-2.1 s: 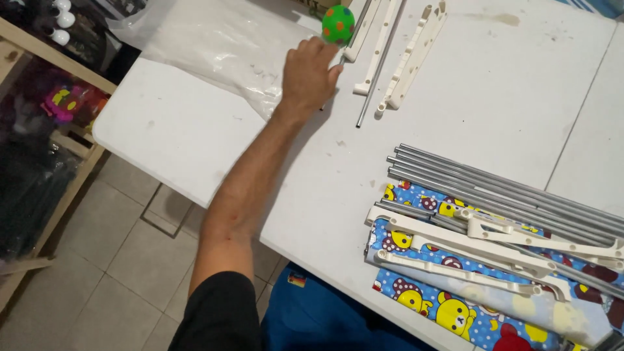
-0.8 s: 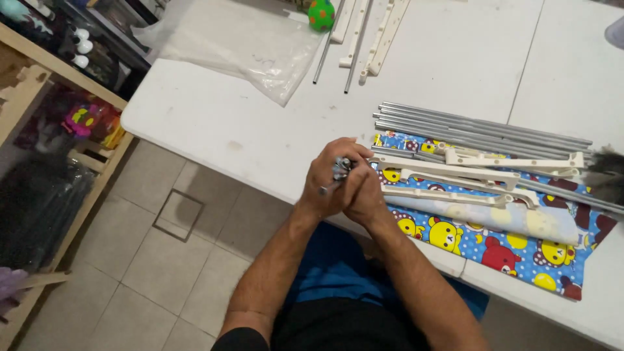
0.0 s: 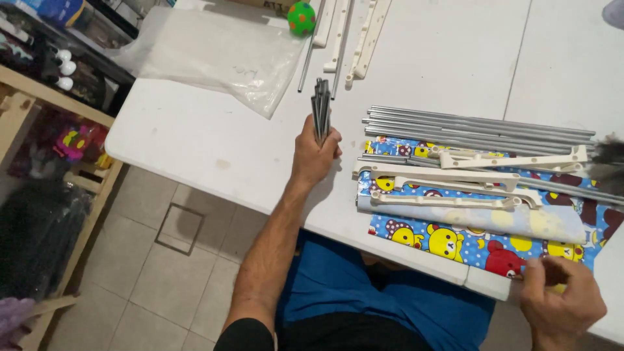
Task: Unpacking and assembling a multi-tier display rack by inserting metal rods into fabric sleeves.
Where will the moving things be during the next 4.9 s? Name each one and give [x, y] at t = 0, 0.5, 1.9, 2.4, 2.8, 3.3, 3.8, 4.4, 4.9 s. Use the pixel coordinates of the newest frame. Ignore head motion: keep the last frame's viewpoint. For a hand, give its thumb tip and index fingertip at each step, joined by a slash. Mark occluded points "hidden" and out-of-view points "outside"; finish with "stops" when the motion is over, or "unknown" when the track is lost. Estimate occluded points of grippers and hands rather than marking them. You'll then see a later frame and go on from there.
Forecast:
bundle of short metal rods: [321, 115] [405, 39] [390, 49] stops
feather duster: [609, 171] [609, 171] outside outside hidden hidden hidden hidden hidden
bunch of white plastic brackets: [492, 167] [492, 167] [492, 167] [492, 167] [478, 153] [481, 150] [380, 25] [370, 5] [369, 13]
left hand: [338, 131]/[335, 119] [394, 64]/[397, 27] [435, 170]/[447, 147] [438, 169]/[446, 144] [431, 169]/[440, 146] [435, 159]/[435, 154] [365, 35]/[360, 43] outside [353, 39]/[342, 27]
right hand: [531, 254]/[542, 255] [518, 264]/[525, 267] outside outside unknown

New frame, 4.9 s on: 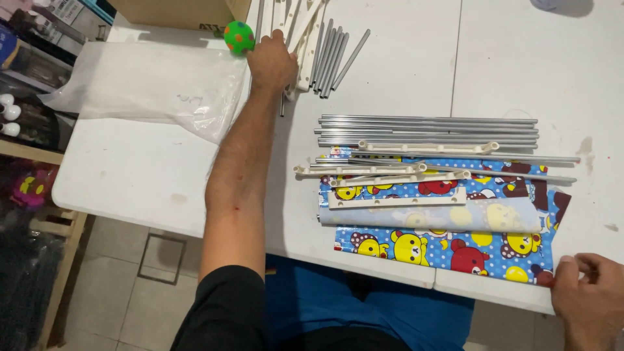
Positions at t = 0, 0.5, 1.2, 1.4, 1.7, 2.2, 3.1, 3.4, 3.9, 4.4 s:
bunch of white plastic brackets: [297, 29] [297, 27] [310, 37] stops
pair of white plastic brackets: [380, 175] [380, 175] [387, 175] [387, 175] [402, 155] [263, 23] [269, 44] stops
white plastic bracket: [428, 148] [428, 148] [428, 148] [428, 148] [428, 148] [428, 148] [425, 145] [303, 51] [302, 61] [302, 61]
white plastic bracket: [397, 202] [397, 202] [397, 202] [397, 202] [397, 202] [397, 202] [397, 202] [397, 202] [398, 197] [374, 84]
left hand: [292, 54]/[279, 43] [289, 58]/[287, 56] [361, 162]/[350, 153] [357, 190]/[354, 172] [364, 173]/[355, 163] [269, 37]/[254, 30] [364, 135]/[358, 138] [297, 74]/[299, 72] [361, 190]/[359, 176] [336, 119]/[337, 118]
right hand: [569, 259]/[583, 259] [568, 262]/[583, 259] [567, 260]/[572, 259] stops

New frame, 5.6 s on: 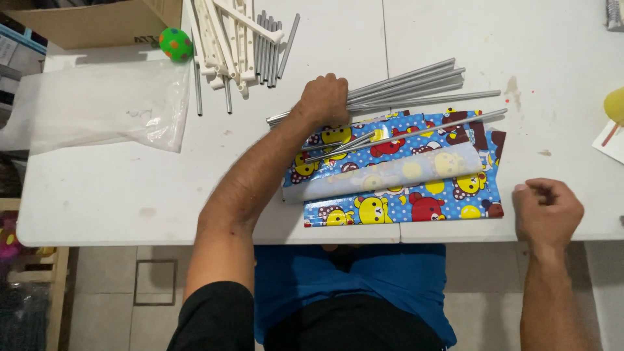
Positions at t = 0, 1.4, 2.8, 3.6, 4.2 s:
bundle of long metal rods: [375, 94] [470, 30] [586, 1] [554, 58] [554, 58]
long metal rod: [408, 136] [408, 136] [408, 136] [381, 107] [534, 60]
few short metal rods: [346, 146] [346, 146] [346, 146] [346, 146] [312, 135]
left hand: [349, 121]/[342, 99] [323, 89]/[334, 66] [296, 122]/[289, 108] [297, 125]/[290, 108] [305, 128]/[296, 114]
right hand: [521, 188]/[527, 186] outside [573, 70]/[590, 63] [422, 92]/[419, 79] [529, 88]/[534, 86]

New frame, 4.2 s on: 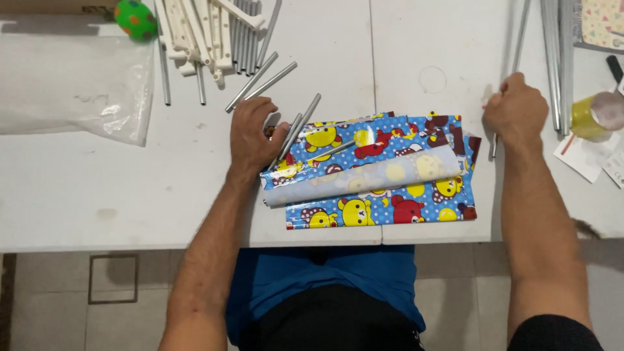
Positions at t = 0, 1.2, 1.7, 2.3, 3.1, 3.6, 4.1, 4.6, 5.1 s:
long metal rod: [513, 68] [515, 116] stops
few short metal rods: [293, 134] [259, 75] stops
small bunch of short metal rods: hidden hidden [329, 179] [322, 194] [320, 173] [308, 75] [303, 74] [292, 74] [292, 74]
short metal rod: hidden hidden hidden hidden hidden hidden hidden [387, 198] [438, 147]
large blue cartoon-print fabric sheet: [363, 176] [380, 182] [372, 202] [357, 215] [355, 215] [363, 215] stops
left hand: [285, 123]/[275, 108] [334, 178]/[326, 167] [321, 219]/[324, 172] [310, 210]/[315, 182] [312, 185]/[311, 173] [299, 81]/[303, 72] [304, 91]/[304, 89] [378, 198]/[382, 181] [380, 171]/[381, 125]
right hand: [501, 93]/[506, 91] [463, 172]/[465, 159] [468, 202]/[465, 186] [436, 210]/[447, 194] [447, 189]/[461, 184] [445, 190]/[461, 184] [452, 190]/[465, 185] [393, 200]/[392, 192] [426, 173]/[438, 171]

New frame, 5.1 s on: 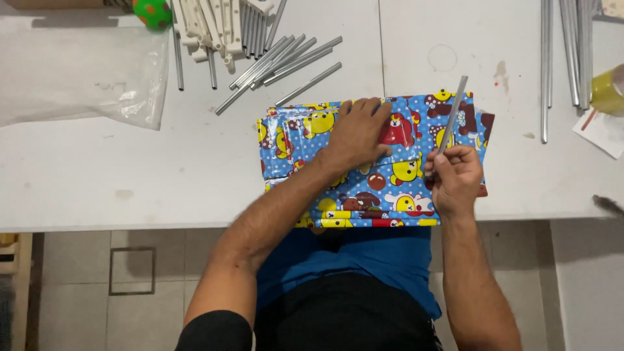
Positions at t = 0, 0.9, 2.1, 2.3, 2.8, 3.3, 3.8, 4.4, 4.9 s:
short metal rod: [449, 127] [454, 122] [359, 169] [328, 177] [344, 162] [318, 178] [329, 175] [325, 170] [330, 170]
small blue cartoon-print fabric sleeve: [356, 137] [355, 134] [345, 180] [337, 193] [326, 191] [322, 188] [323, 192] [322, 195] [327, 198]
left hand: [390, 155]/[391, 108] [391, 147]/[393, 108] [321, 154]/[330, 137] [335, 158]/[346, 140] [311, 155]/[332, 152] [303, 156]/[324, 163] [308, 163]/[324, 162] [317, 158]/[327, 154] [335, 158]/[330, 153]
right hand: [438, 155]/[451, 152] [439, 154]/[451, 147] [363, 175]/[371, 180] [350, 176]/[358, 184] [405, 172]/[381, 168] [394, 162]/[386, 152] [400, 163]/[400, 148] [407, 151]/[405, 138] [405, 154]/[401, 138]

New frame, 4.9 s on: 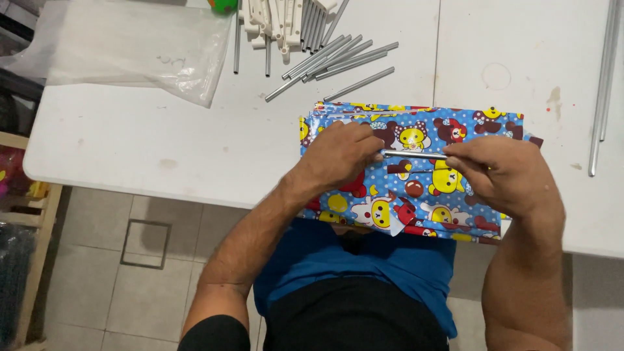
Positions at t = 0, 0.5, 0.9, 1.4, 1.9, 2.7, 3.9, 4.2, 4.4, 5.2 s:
short metal rod: [416, 154] [433, 153] [368, 99] [322, 112] [278, 125] stops
short metal rod: [359, 85] [359, 85] [359, 85] [346, 94] [382, 94] [428, 137] [454, 170] [433, 184] [418, 186] [430, 131]
small blue cartoon-print fabric sleeve: [366, 195] [370, 189] [363, 160] [304, 147] [305, 147] [349, 142] [329, 156] [329, 156] [328, 156] [346, 127]
left hand: [382, 157]/[377, 152] [396, 149]/[392, 146] [351, 123]/[358, 102] [296, 123]/[297, 98] [350, 168]/[360, 145] [355, 88]/[368, 90] [374, 143]/[384, 130] [379, 142]/[385, 130] [381, 140]/[387, 131] [279, 172]/[299, 166]
right hand: [455, 162]/[452, 146] [475, 132]/[432, 92] [396, 154]/[386, 125] [363, 96]/[354, 91] [396, 105]/[395, 98] [424, 152]/[422, 145] [441, 163]/[446, 148] [425, 172]/[402, 162] [409, 176]/[393, 165] [401, 138]/[415, 129]

